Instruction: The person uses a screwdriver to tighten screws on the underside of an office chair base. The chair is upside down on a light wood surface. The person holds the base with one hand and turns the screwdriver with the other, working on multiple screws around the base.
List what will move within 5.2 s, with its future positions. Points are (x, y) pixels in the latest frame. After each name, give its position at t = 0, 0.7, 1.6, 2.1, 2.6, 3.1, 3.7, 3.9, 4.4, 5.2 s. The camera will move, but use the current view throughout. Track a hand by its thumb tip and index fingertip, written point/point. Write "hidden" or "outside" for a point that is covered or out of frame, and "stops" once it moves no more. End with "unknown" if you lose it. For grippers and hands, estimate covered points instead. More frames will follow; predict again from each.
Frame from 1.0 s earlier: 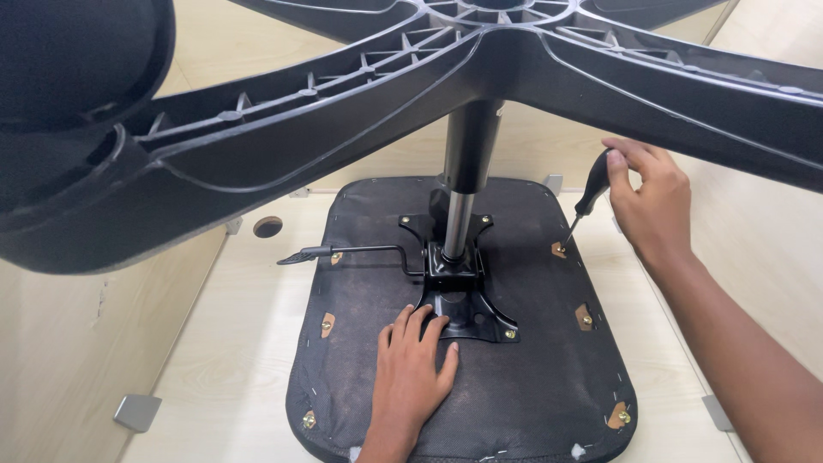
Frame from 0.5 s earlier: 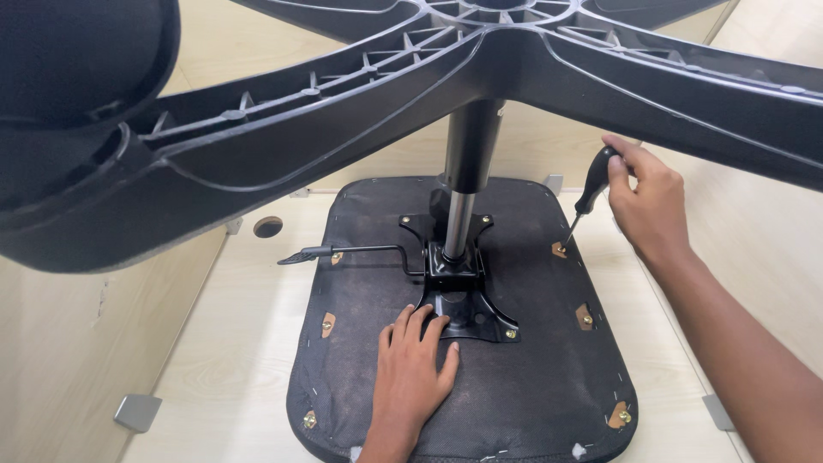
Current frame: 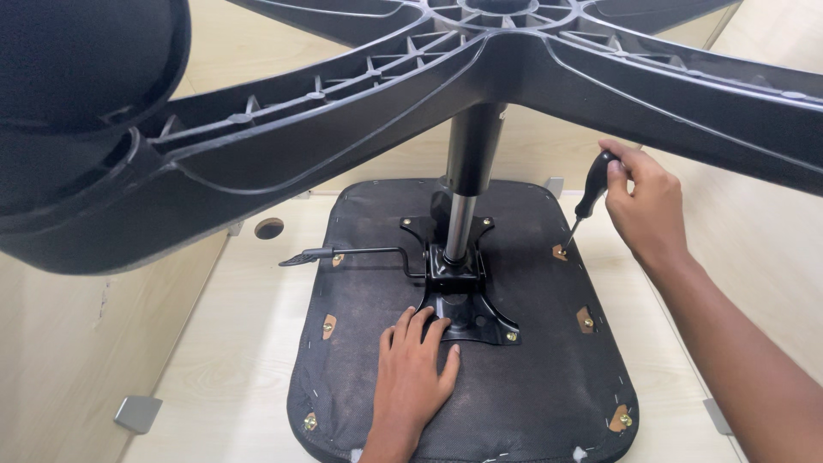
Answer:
right hand: (610, 163)/(603, 142) (604, 166)/(599, 142) (607, 164)/(601, 146) (588, 166)/(605, 154) (595, 166)/(597, 148) (604, 166)/(598, 148) (592, 168)/(604, 152) (604, 166)/(599, 139) (592, 164)/(599, 148) (589, 171)/(623, 167)

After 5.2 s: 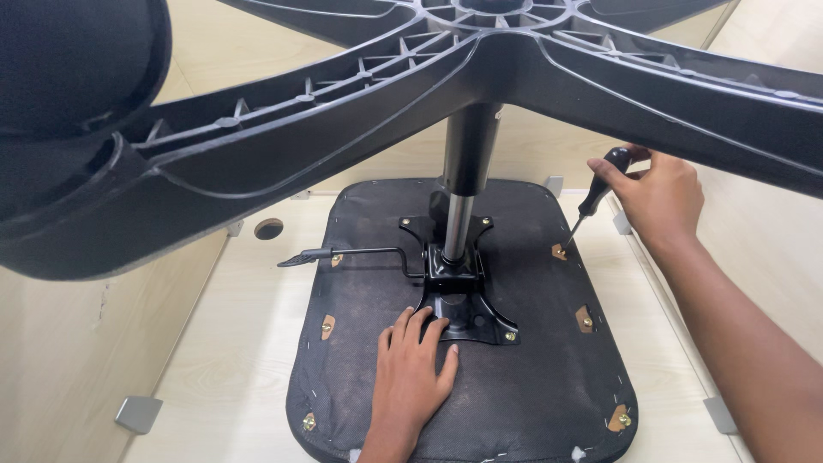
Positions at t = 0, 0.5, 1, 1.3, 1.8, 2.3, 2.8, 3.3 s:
black-handled screwdriver: (592, 202) (596, 217) (565, 271) (537, 310) (526, 315) stops
left hand: (452, 347)/(439, 320) (452, 348)/(440, 319) (445, 336)/(418, 296) (420, 335)/(393, 298) (420, 345)/(391, 298) (419, 344)/(390, 297) (419, 342)/(390, 295) (397, 336)/(389, 310)
right hand: (590, 169)/(624, 166) (605, 201)/(618, 208) (567, 307)/(584, 277) (535, 345)/(556, 325) (516, 346)/(539, 309) (507, 352)/(539, 310) (505, 350)/(541, 309) (601, 337)/(606, 315)

